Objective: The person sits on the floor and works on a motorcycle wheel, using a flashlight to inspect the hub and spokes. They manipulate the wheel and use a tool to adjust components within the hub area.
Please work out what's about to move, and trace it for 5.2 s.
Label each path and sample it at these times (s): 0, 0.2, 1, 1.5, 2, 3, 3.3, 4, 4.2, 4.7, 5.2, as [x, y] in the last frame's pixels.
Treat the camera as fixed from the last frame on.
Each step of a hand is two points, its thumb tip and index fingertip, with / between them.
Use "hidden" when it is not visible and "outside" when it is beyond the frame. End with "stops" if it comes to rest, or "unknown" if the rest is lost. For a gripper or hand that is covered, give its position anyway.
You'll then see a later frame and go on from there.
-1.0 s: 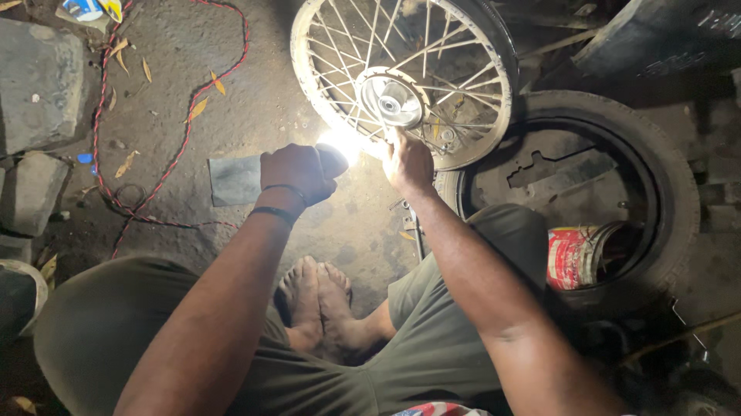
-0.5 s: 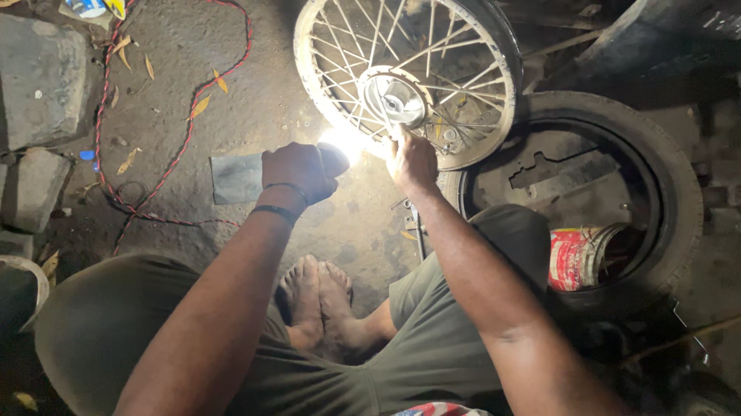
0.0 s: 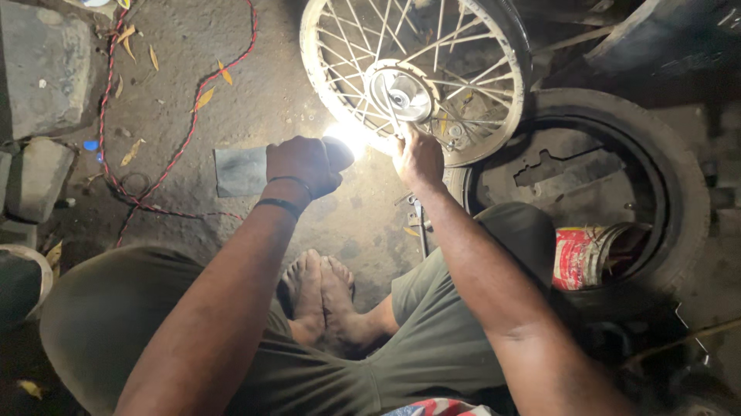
glowing LED bulb lamp: [339, 149] [340, 150] [340, 151] [337, 153] [338, 152] [336, 154] [330, 154] stops
long metal screwdriver: [394, 114] [393, 116] [390, 121] [388, 128] [392, 129] [394, 135] [387, 138] [406, 132] [402, 131] [400, 131] [405, 116]
left hand: [331, 178]/[319, 167] [330, 178]/[319, 168] [327, 179]/[319, 170] [326, 178]/[317, 168] [326, 179]/[318, 170] [324, 180]/[317, 171] [320, 180]/[314, 170] [318, 181]/[314, 174] stops
right hand: [396, 138]/[401, 135] [396, 137]/[402, 133] [395, 139]/[400, 133] [396, 150]/[403, 148] [399, 152]/[407, 160] [395, 154]/[412, 163] [382, 161]/[376, 155] [388, 139]/[384, 152] [387, 140]/[384, 150] [389, 144]/[390, 153] [395, 129]/[400, 138]

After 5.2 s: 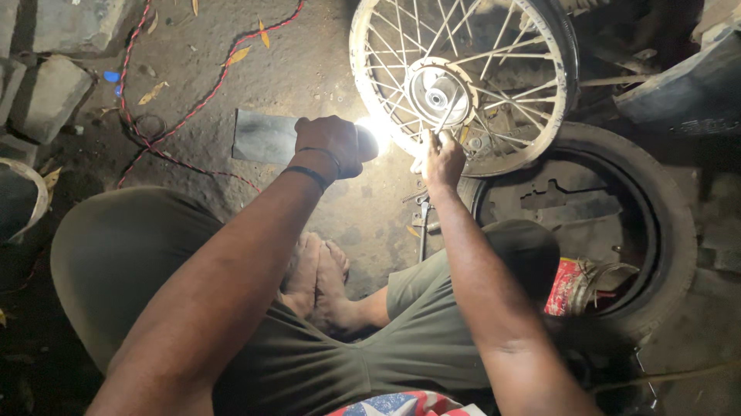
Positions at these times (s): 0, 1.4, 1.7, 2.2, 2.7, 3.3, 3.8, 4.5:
long metal screwdriver: [442, 121] [457, 96] [464, 98] [466, 101] [468, 101] [468, 106] stops
right hand: [430, 131]/[432, 141] [456, 99]/[453, 85] [458, 102]/[458, 89] [459, 100]/[460, 88] [461, 101]/[460, 87] [462, 111]/[459, 98] stops

